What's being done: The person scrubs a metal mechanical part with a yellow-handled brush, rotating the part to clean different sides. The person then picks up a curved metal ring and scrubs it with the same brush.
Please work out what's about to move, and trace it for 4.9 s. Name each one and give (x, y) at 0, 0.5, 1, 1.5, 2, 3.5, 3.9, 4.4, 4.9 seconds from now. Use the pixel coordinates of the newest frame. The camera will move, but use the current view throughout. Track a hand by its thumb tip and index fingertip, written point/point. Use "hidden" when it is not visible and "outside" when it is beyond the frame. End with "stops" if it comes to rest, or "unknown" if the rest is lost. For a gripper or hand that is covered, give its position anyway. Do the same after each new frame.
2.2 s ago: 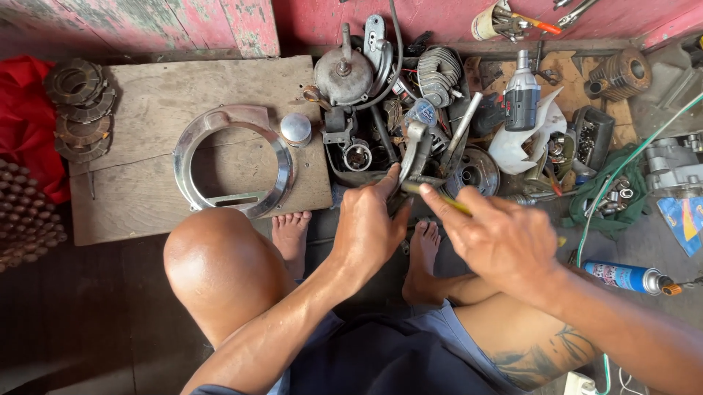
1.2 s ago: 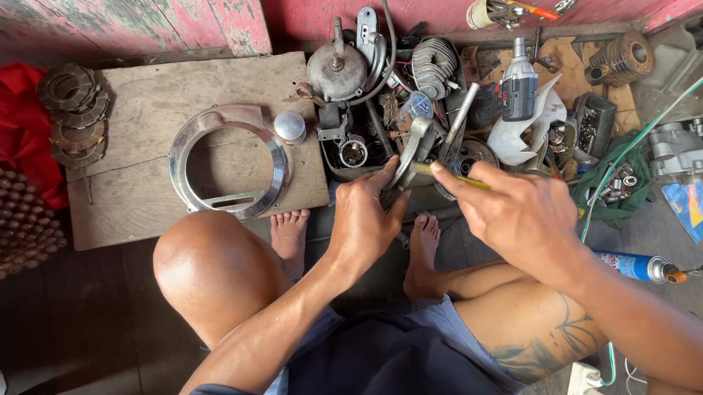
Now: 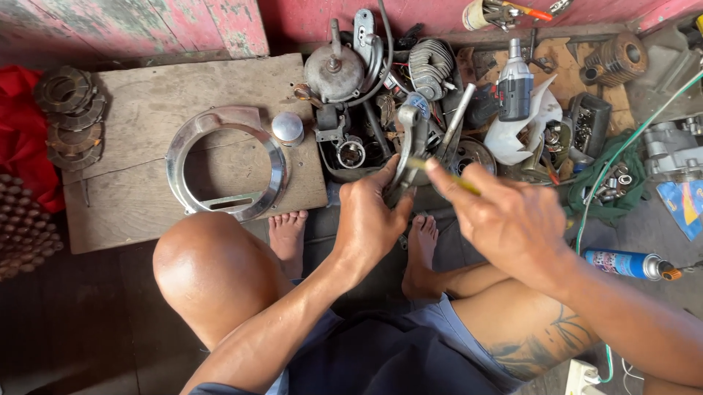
yellow-handled wire brush: (470, 188) (473, 187) (490, 186) (482, 188) (488, 189) (493, 178) (481, 185) (487, 180) (485, 178)
curved metal brake shoe: (405, 150) (412, 149) (415, 170) (416, 173) (416, 172) (414, 153) (418, 155) (417, 150) (411, 140)
left hand: (405, 194)/(399, 152) (407, 194)/(401, 150) (394, 213)/(401, 179) (386, 209)/(395, 173) (391, 207)/(396, 173) (400, 191)/(399, 153) (400, 189)/(399, 154) (403, 188)/(400, 150) (404, 180)/(398, 143)
right hand: (461, 191)/(427, 167) (469, 196)/(434, 163) (458, 185)/(462, 181) (451, 197)/(452, 196) (454, 199)/(460, 197) (460, 174)/(463, 184) (450, 189)/(451, 197) (467, 181)/(458, 184) (458, 179)/(458, 181)

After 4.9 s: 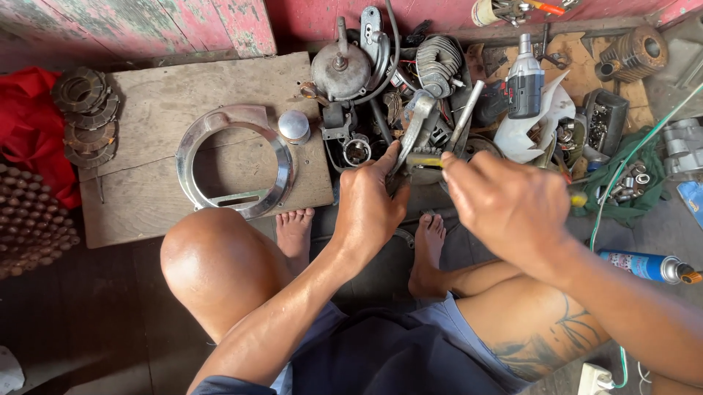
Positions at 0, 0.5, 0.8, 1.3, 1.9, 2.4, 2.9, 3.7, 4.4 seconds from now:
yellow-handled wire brush: (483, 176) (495, 173) (489, 188) (486, 172) (493, 176) (482, 190) (479, 179) (497, 145) (486, 180)
curved metal brake shoe: (410, 138) (413, 153) (414, 161) (409, 168) (406, 171) (406, 173) (412, 178) (436, 199) (421, 190)
left hand: (402, 178)/(396, 141) (401, 196)/(404, 159) (398, 203)/(406, 192) (388, 205)/(390, 173) (387, 210)/(392, 185) (370, 207)/(390, 158) (373, 202)/(380, 187) (423, 233)/(406, 239) (410, 225)/(388, 234)
right hand: (456, 177)/(457, 179) (456, 164)/(464, 170) (459, 179)/(445, 170) (457, 178)/(459, 178) (456, 176)/(465, 178) (455, 189)/(451, 179) (446, 187)/(448, 164) (485, 155)/(477, 136) (482, 184)/(477, 174)

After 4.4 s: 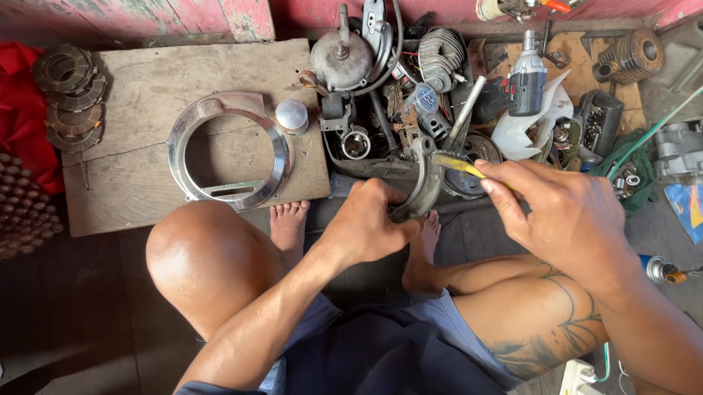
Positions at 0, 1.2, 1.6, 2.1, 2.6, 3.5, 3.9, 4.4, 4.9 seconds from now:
yellow-handled wire brush: (492, 179) (511, 180) (496, 199) (499, 182) (486, 196) (488, 188) (485, 194) (484, 203) (486, 198)
curved metal brake shoe: (425, 187) (428, 175) (421, 167) (423, 169) (412, 176) (408, 181) (407, 176) (409, 185) (408, 195)
left hand: (413, 222)/(390, 231) (414, 217)/(389, 216) (410, 212)/(411, 212) (410, 215)/(397, 217) (391, 210)/(390, 209) (385, 217)/(382, 217) (378, 210)/(382, 212) (374, 216)/(382, 220) (387, 230)/(380, 216)
right hand: (489, 182)/(484, 172) (490, 183)/(493, 174) (476, 204)/(474, 195) (485, 184)/(488, 173) (454, 197)/(462, 195) (462, 199)/(468, 197) (453, 200)/(462, 196) (460, 200)/(450, 194) (463, 201)/(461, 207)

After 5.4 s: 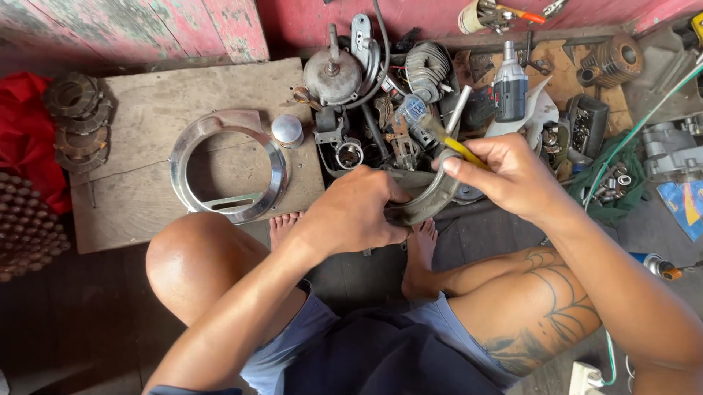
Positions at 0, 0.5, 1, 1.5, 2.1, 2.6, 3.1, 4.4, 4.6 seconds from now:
yellow-handled wire brush: (466, 153) (500, 112) (471, 172) (465, 190) (464, 187) (465, 181) (462, 180) (461, 166) (463, 166)
curved metal brake shoe: (431, 201) (419, 132) (374, 127) (382, 130) (374, 124) (376, 124) (371, 122) (366, 108) (381, 101)
left hand: (404, 235)/(406, 207) (404, 113)/(410, 90) (365, 100)/(387, 75) (393, 115)/(403, 100) (378, 111)/(386, 93) (384, 109)/(392, 87) (375, 106)/(386, 89) (364, 91)/(380, 80) (386, 87)/(398, 79)
right hand: (447, 166)/(449, 180) (486, 128)/(484, 151) (462, 180)/(454, 159) (461, 196)/(424, 170) (462, 206)/(426, 166) (462, 194)/(427, 164) (460, 191)/(421, 163) (461, 169)/(423, 150) (460, 172)/(425, 148)

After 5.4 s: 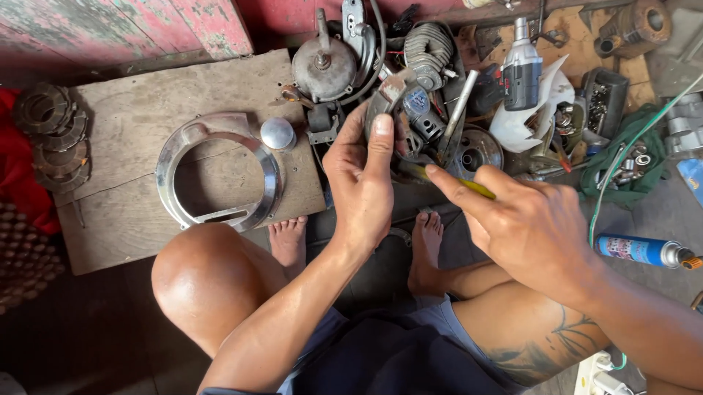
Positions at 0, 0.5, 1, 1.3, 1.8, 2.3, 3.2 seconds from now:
yellow-handled wire brush: (475, 188) (470, 184) (463, 189) (495, 181) (470, 194) (479, 189) (487, 190)
curved metal brake shoe: (383, 126) (378, 125) (374, 131) (368, 139) (385, 140) (385, 137) (395, 143)
left hand: (382, 120)/(395, 105) (379, 120)/(389, 98) (374, 123)/(385, 107) (347, 121)/(363, 87) (397, 142)/(396, 111) (391, 135)/(398, 103) (396, 142)/(406, 109)
right hand: (480, 204)/(432, 169) (468, 196)/(427, 165) (462, 199)/(423, 170) (488, 176)/(461, 155) (472, 195)/(425, 171) (481, 201)/(435, 171) (486, 201)/(441, 176)

